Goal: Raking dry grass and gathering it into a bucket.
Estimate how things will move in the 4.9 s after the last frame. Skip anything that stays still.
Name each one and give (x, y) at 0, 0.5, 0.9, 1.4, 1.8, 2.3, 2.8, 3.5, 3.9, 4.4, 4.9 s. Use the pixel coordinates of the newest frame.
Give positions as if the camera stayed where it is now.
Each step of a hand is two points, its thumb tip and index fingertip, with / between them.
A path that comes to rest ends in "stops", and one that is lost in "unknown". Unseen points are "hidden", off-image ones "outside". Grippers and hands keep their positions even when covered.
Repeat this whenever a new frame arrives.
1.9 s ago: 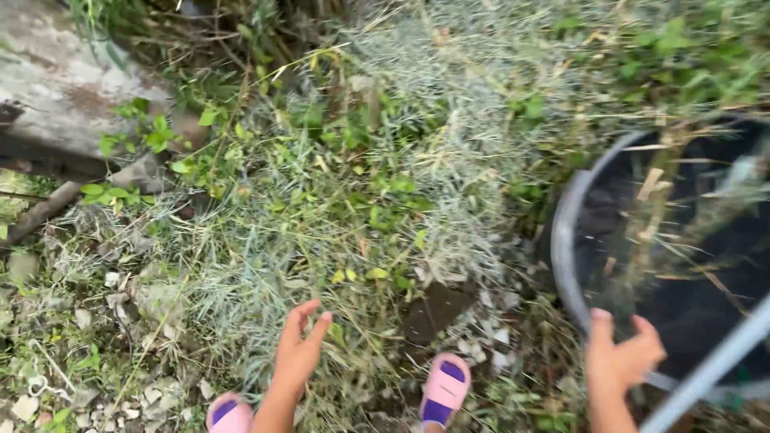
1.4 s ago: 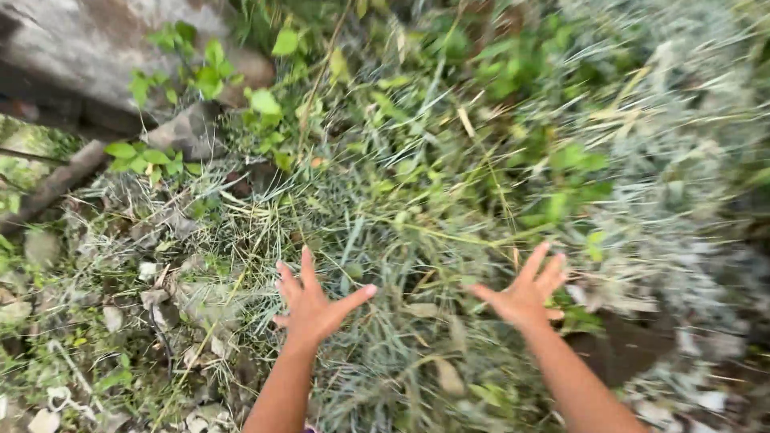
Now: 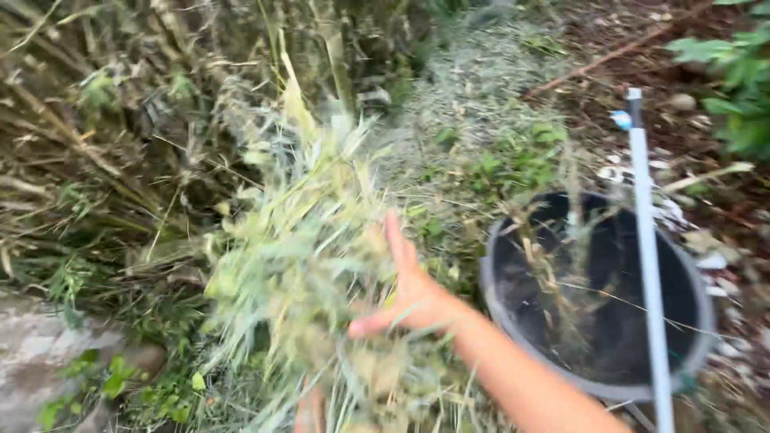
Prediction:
bundle of cut grass and green leaves: (313, 271) (529, 180) outside (579, 248) (541, 265) (528, 270) (529, 269) (546, 272) stops
left hand: (389, 354)/(391, 333) (496, 231)/(480, 209) (659, 73)/outside (594, 272)/(543, 210) (526, 306)/(510, 266) (513, 290)/(514, 261) (504, 291)/(493, 271) (448, 370)/(438, 346) outside outside outside
right hand: (360, 328)/(397, 210) (588, 206)/(624, 130) (762, 58)/outside (591, 306)/(615, 269) (558, 311)/(556, 282) (534, 305)/(531, 288) (527, 314)/(536, 284) outside/(604, 423) outside/(422, 402) outside outside

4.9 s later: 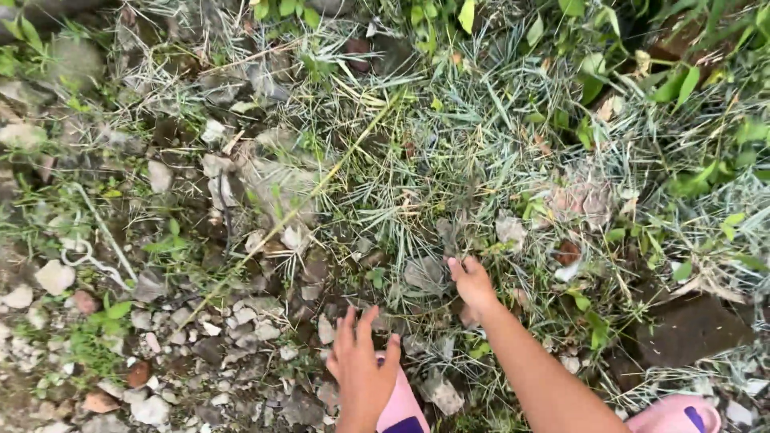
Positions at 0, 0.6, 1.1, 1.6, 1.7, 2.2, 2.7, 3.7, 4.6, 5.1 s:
small dry leafy twig: (457, 229) (685, 75) outside outside outside outside hidden hidden hidden hidden
left hand: (396, 339)/(373, 305) (454, 308)/(425, 275) outside outside outside outside (744, 59)/(705, 54) outside outside outside
right hand: (450, 261)/(448, 265) (683, 152)/(663, 159) outside outside outside outside outside outside outside outside

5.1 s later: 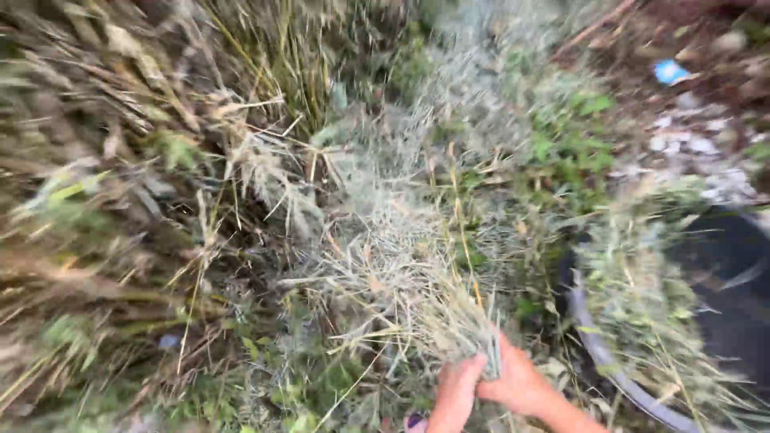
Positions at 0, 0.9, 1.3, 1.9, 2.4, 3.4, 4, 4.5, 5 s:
bundle of dry grass with long stalks: (415, 295) outside (717, 288) outside outside outside outside (571, 2) outside
left hand: (475, 358)/(468, 335) outside (693, 322)/(718, 215) outside/(764, 76) outside outside outside (721, 117)/(591, 132) unknown
right hand: (475, 384)/(480, 318) outside outside outside outside outside outside outside outside

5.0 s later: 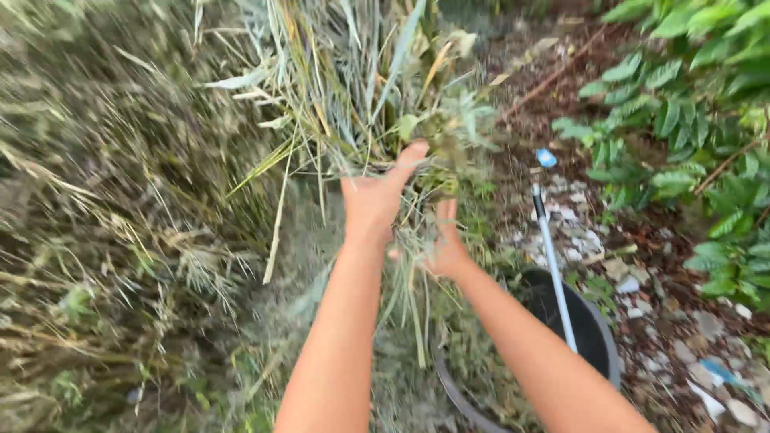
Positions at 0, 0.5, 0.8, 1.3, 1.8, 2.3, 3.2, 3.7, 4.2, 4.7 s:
grey long-handled rake: (564, 313) (564, 313) (564, 313) (564, 313) (564, 313) (564, 313) (604, 338) outside hidden hidden
bundle of dry grass with long stalks: (355, 96) (436, 142) (456, 241) (487, 315) (480, 341) (479, 318) (499, 320) stops
left hand: (420, 152)/(398, 134) (481, 203)/(474, 198) (499, 291)/(489, 293) (508, 333)/(484, 347) (487, 358)/(473, 375) (502, 348)/(472, 358) (561, 324)/(543, 306) outside unknown
right hand: (391, 259)/(440, 187) (491, 284)/(510, 239) (514, 367)/(527, 342) (539, 407)/(551, 394) (534, 402)/(537, 391) (550, 353)/(574, 339) (585, 340)/(577, 336) outside outside outside

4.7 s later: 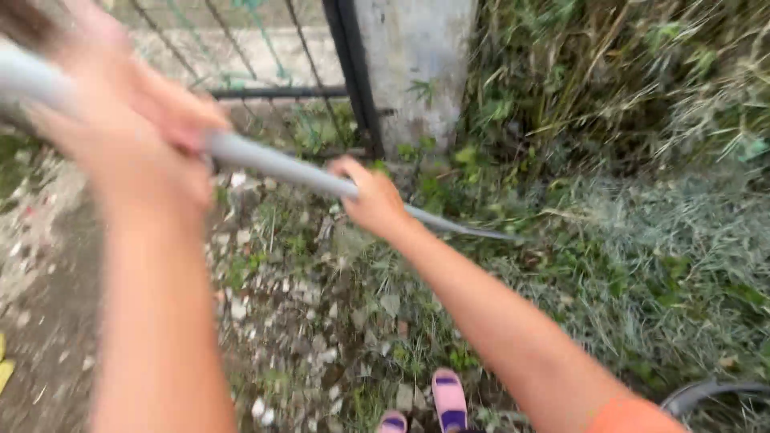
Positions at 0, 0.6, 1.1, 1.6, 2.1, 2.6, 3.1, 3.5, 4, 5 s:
grey long-handled rake: (319, 180) (323, 214) (248, 275) (305, 240) (339, 241) (102, 377) (59, 415) (237, 279) (254, 242) outside
left hand: (173, 49)/(206, 104) (253, 167)/(267, 209) (72, 215)/(86, 243) (339, 227)/(342, 238) (301, 201)/(294, 235) outside outside (106, 303)/(113, 321) (42, 169)/(75, 227) outside
right hand: (342, 190)/(331, 172) (369, 213)/(363, 205) (305, 277)/(304, 260) (475, 329)/(488, 304) (363, 254)/(364, 243) (155, 356)/(146, 349) (133, 389)/(107, 381) (295, 264)/(290, 252) (276, 240)/(279, 236) outside

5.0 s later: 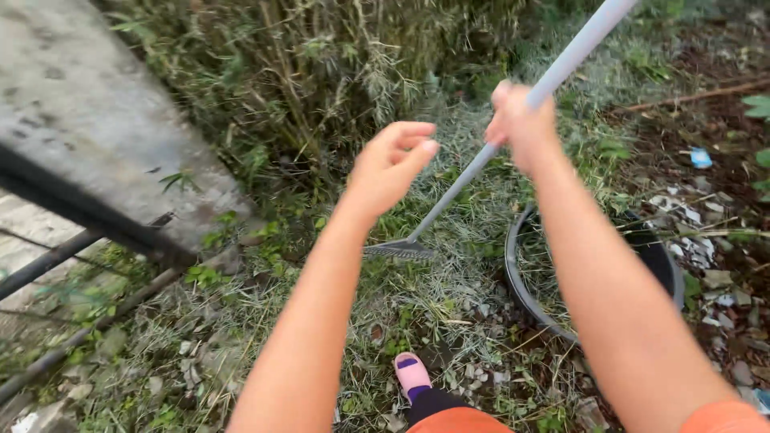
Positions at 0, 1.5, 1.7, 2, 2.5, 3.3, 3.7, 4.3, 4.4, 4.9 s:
grey long-handled rake: (499, 142) hidden (583, 180) (524, 159) (498, 116) (473, 96) (426, 204) stops
left hand: (429, 149)/(426, 132) (383, 186)/(387, 181) (363, 197)/(367, 192) (342, 213)/(345, 208) (358, 209)/(358, 205) (385, 218)/(381, 217) (381, 250)/(375, 252) (347, 336)/(334, 365) (361, 331)/(342, 347) (412, 274)/(401, 293)

